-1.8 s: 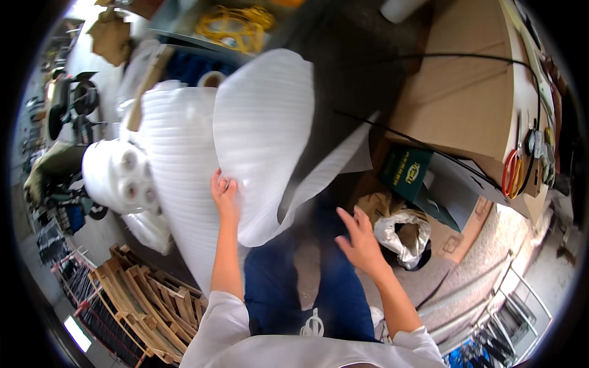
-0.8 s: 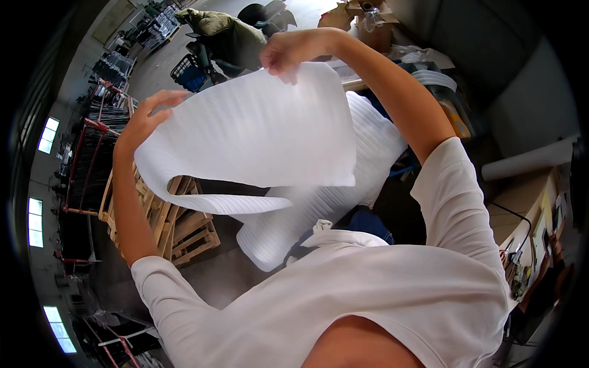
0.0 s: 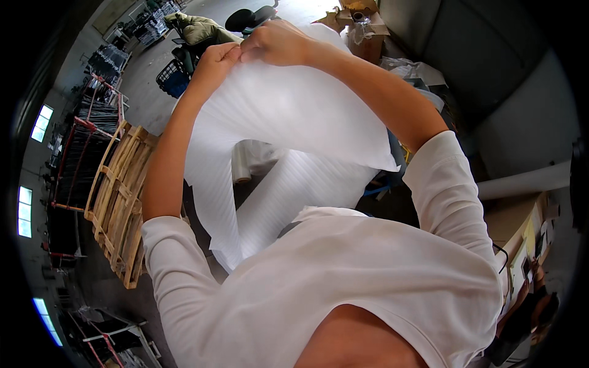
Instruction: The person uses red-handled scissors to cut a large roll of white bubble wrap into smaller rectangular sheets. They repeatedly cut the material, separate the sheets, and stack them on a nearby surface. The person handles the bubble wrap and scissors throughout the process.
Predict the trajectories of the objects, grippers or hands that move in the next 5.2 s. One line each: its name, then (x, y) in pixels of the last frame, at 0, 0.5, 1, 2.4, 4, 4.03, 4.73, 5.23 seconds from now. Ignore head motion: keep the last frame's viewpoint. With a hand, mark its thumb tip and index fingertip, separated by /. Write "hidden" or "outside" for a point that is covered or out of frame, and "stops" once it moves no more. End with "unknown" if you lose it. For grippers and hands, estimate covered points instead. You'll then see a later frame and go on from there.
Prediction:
white foam wrap sheet: (276, 110) (208, 131) (263, 138) (253, 178) (215, 176) (220, 179) (253, 168) (240, 192)
left hand: (241, 48)/(241, 59) (143, 68)/(145, 71) (252, 92)/(253, 91) (234, 87)/(234, 87) (196, 103)/(196, 105) (213, 102)/(213, 104) (236, 135)/(238, 134) (193, 115)/(199, 123)
right hand: (248, 61)/(249, 59) (386, 161)/(390, 159) (298, 80)/(299, 79) (293, 122)/(297, 117) (343, 141)/(341, 136) (319, 131)/(316, 126) (255, 111)/(247, 108) (290, 156)/(280, 157)

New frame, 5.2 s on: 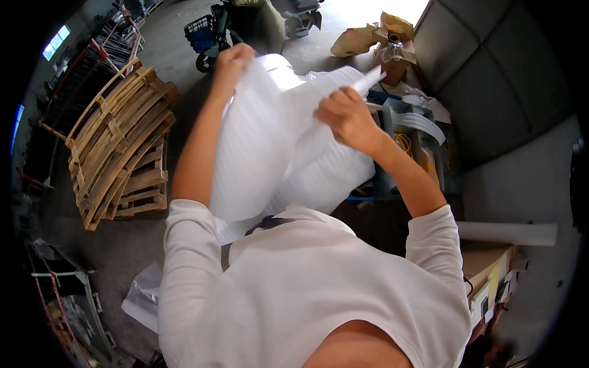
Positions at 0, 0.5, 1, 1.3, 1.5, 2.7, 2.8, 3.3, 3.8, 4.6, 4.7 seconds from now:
white foam wrap sheet: (267, 138) (227, 125) (281, 123) (280, 119) (278, 125) (289, 113) (291, 115) (243, 122) (231, 107) (267, 121) (267, 121)
left hand: (249, 50)/(252, 60) (254, 42)/(254, 47) (270, 89)/(263, 86) (296, 74)/(288, 77) (294, 68)/(287, 76) (287, 84)/(284, 82) (297, 78)/(292, 79) (228, 31)/(224, 37) (284, 53)/(283, 57) (289, 82)/(278, 83) (290, 81)/(279, 88)
right hand: (331, 120)/(323, 117) (378, 136)/(379, 131) (340, 77)/(344, 73) (310, 79)/(306, 66) (310, 83)/(305, 79) (334, 72)/(330, 66) (317, 78)/(312, 71) (336, 169)/(329, 167) (345, 120)/(342, 113) (301, 82)/(298, 77) (304, 88)/(300, 82)

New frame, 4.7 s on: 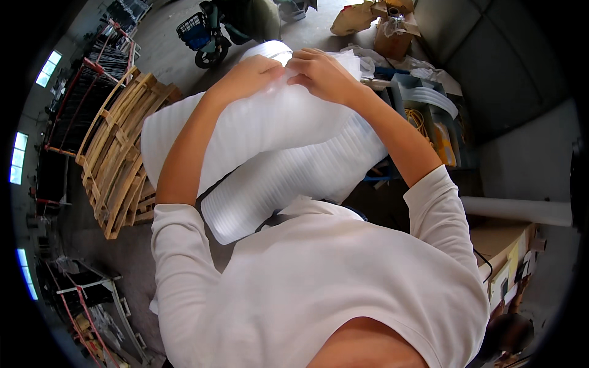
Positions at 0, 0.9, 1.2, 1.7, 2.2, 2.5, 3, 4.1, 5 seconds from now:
white foam wrap sheet: (262, 118) (282, 116) (292, 106) (282, 108) (396, 145) (314, 127) (288, 89) (279, 79) (280, 78)
left hand: (280, 73)/(270, 82) (301, 69)/(297, 69) (275, 83)/(275, 80) (246, 50)/(242, 60) (202, 99)/(199, 112) (317, 100)/(319, 98) (275, 92)/(275, 85) (277, 86)/(274, 76) (272, 94)/(267, 79)
right hand: (295, 78)/(291, 73) (308, 104)/(304, 91) (320, 80)/(320, 66) (335, 113)/(333, 110) (374, 134)/(373, 133) (312, 107)/(309, 102) (307, 69)/(319, 62) (296, 134)/(296, 138) (315, 171)/(312, 172)

